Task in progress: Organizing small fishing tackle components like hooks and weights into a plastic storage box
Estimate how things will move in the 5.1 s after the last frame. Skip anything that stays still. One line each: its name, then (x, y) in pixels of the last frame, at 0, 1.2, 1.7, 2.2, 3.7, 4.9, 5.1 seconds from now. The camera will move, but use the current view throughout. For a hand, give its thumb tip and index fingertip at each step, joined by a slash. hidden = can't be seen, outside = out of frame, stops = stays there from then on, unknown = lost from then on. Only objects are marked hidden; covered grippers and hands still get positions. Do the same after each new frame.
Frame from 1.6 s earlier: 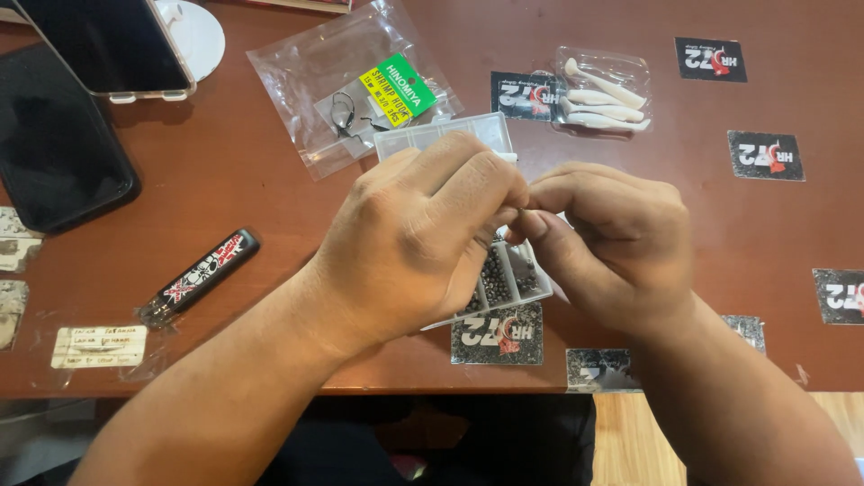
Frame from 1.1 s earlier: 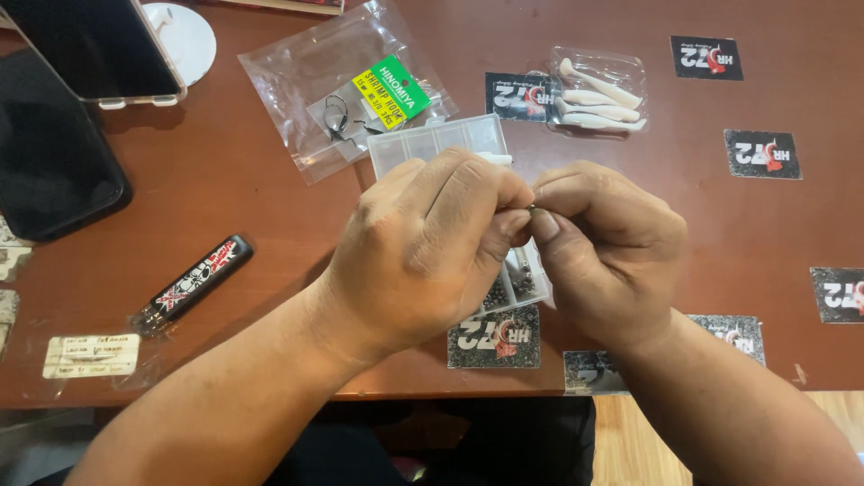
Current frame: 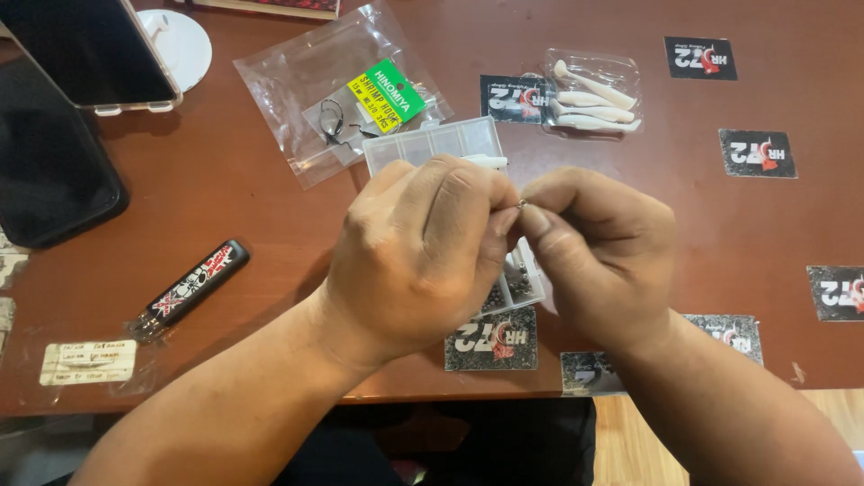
small metal fishing hook piece: (521, 204) (526, 208) (519, 225) (521, 231) (519, 225) (530, 220) (528, 222)
left hand: (504, 203)/(497, 205) (503, 216)/(502, 221) (486, 198)/(492, 219) (540, 260)/(526, 205) (512, 234)/(497, 217) (506, 231)/(506, 205) (509, 229)/(512, 205)
right hand: (530, 212)/(524, 234) (539, 219)/(527, 228) (530, 232)/(534, 247) (541, 236)/(547, 257) (537, 227)/(536, 219) (548, 210)/(555, 210) (542, 211)/(548, 215)

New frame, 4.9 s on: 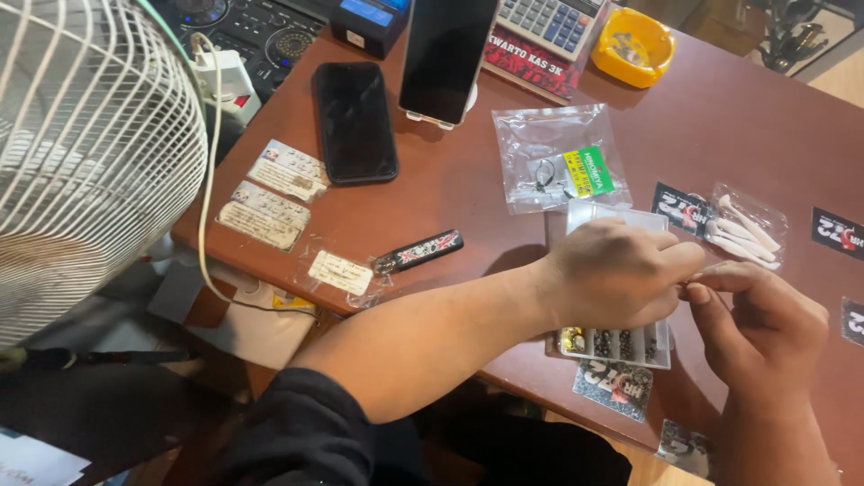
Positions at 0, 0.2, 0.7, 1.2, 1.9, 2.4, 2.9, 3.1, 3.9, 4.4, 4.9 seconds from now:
black smartphone in dark case: (355, 121) (355, 121) (355, 121) (355, 121) (370, 122) (354, 129) (303, 92) (272, 123) (361, 176) (388, 163) (185, 134)
left hand: (667, 285)/(677, 267) (670, 284)/(680, 269) (674, 281)/(667, 276) (648, 270)/(644, 267) (387, 111)/(363, 107) (418, 141)/(334, 115) (362, 131)/(303, 91) (320, 114)/(284, 97) (416, 238)/(465, 114) (465, 290)/(511, 40) (146, 146)/(200, 10)
right hand: (694, 284)/(697, 286) (692, 282)/(693, 287) (738, 282)/(728, 297) (766, 249)/(770, 257) (720, 280)/(712, 262) (708, 283)/(699, 267) (711, 283)/(699, 266) (712, 282)/(699, 263) (706, 280)/(694, 262) (700, 276)/(688, 258) (689, 275)/(683, 259)

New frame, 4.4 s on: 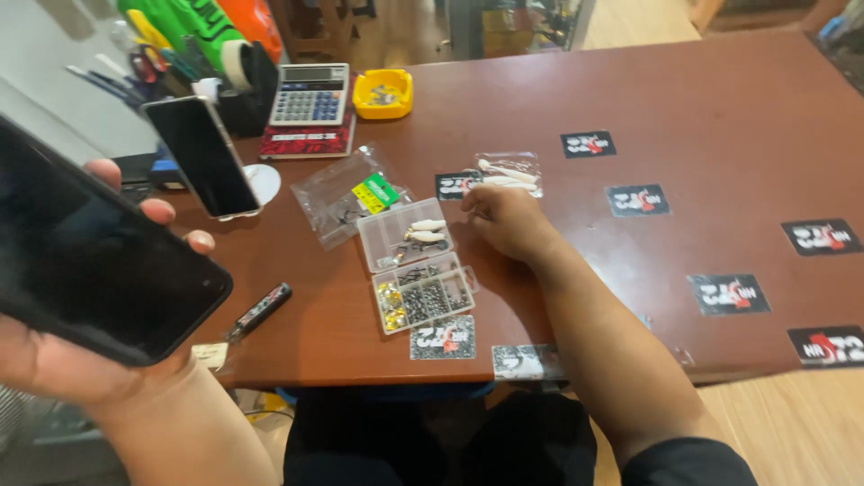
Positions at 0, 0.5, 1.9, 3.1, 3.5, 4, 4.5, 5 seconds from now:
black smartphone in dark case: (88, 257) outside outside (13, 219) (12, 216) outside outside outside
left hand: outside/(51, 171) outside outside (103, 302)/(10, 208) (80, 314)/(30, 200) (11, 311)/outside (23, 324)/(3, 213) (43, 326)/(22, 217)

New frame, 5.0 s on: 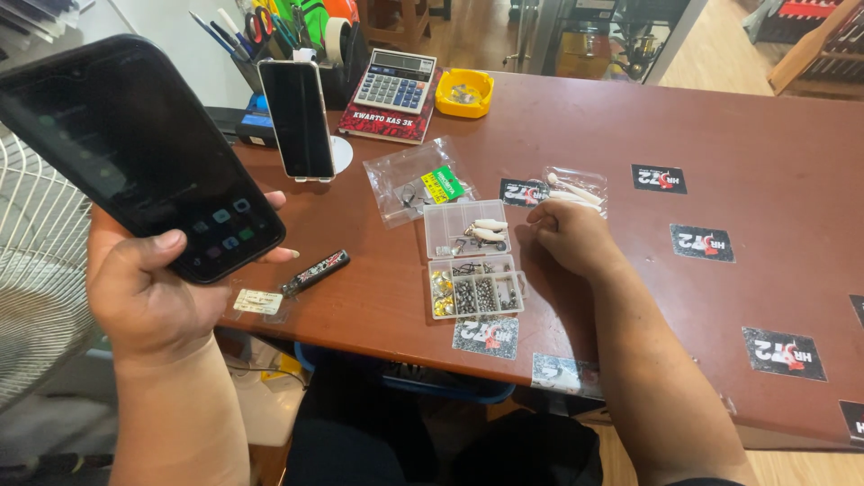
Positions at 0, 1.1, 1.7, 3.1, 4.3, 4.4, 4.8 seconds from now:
black smartphone in dark case: (142, 157) (128, 162) (123, 162) (112, 162) stops
left hand: (180, 248)/(175, 145) (176, 247)/(188, 158) (178, 245)/(167, 159) (169, 244)/(153, 155) (166, 243)/(134, 145) (165, 243)/(140, 152) (167, 243)/(133, 149)

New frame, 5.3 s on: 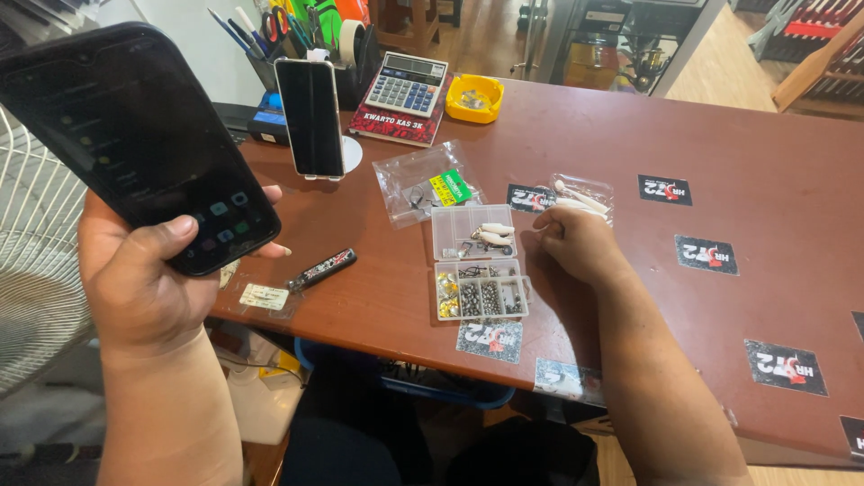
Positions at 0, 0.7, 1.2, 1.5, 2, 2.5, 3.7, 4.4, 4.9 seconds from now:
black smartphone in dark case: (138, 146) (139, 150) (157, 153) (214, 176) (253, 211) (256, 207) (251, 197) stops
white charging cable with black plug: hidden hidden hidden hidden (162, 263) (162, 263) (162, 263) (171, 312) (172, 373)
left hand: (189, 229)/(172, 136) (190, 230)/(170, 144) (195, 223)/(189, 151) (172, 177)/(237, 154) (221, 191)/(245, 195) (230, 185)/(228, 200) (258, 300)/(261, 297) (254, 420)/(253, 419) outside
right hand: (553, 237)/(537, 230) (551, 238)/(538, 231) (549, 237)/(537, 230) (552, 237)/(537, 228) (551, 242)/(538, 231) (551, 244)/(540, 235) (548, 247)/(541, 227) (549, 236)/(545, 226) (553, 231)/(554, 221)

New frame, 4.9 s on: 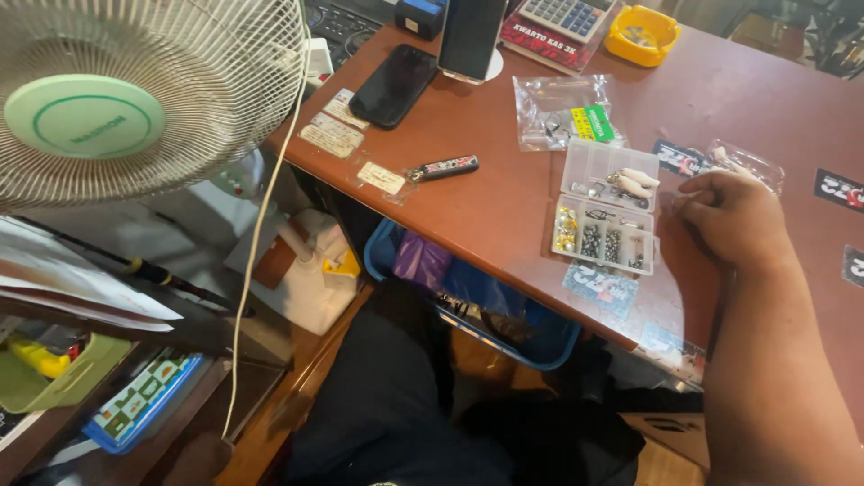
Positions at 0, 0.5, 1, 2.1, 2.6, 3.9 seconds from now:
white charging cable with black plug: (252, 250) (274, 214) (273, 216) (260, 194) (263, 201) (326, 233)
left hand: (235, 445)/(231, 458) (272, 299)/(279, 259) (340, 251)/(349, 221) (344, 153)/(327, 157) (347, 146)/(328, 153) (347, 136)/(369, 109)

